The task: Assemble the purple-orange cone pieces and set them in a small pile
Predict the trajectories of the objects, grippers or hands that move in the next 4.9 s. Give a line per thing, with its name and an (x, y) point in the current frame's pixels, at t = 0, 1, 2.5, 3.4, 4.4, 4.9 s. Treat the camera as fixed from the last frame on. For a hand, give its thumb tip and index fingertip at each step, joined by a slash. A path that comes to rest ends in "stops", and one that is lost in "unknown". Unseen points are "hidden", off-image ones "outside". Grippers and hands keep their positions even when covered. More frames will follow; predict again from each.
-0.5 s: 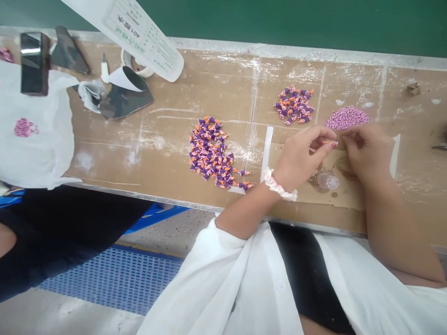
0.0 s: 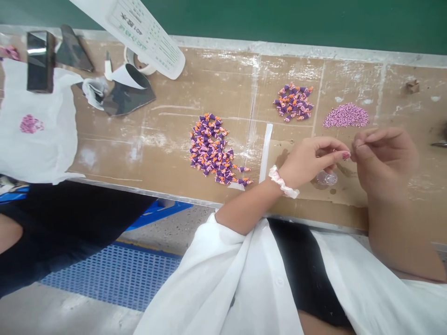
purple-orange cone piece: (347, 156) (354, 161) (354, 168) (356, 164) (337, 137) (329, 125)
left hand: (358, 154)/(348, 156) (369, 159)/(353, 160) (367, 160)/(358, 165) (367, 163)/(357, 165) (361, 164)/(364, 161) (325, 120)/(331, 121)
right hand: (354, 149)/(368, 143) (355, 165)/(383, 158) (349, 169)/(375, 157) (351, 169)/(377, 157) (369, 164)/(390, 148) (330, 182)/(328, 176)

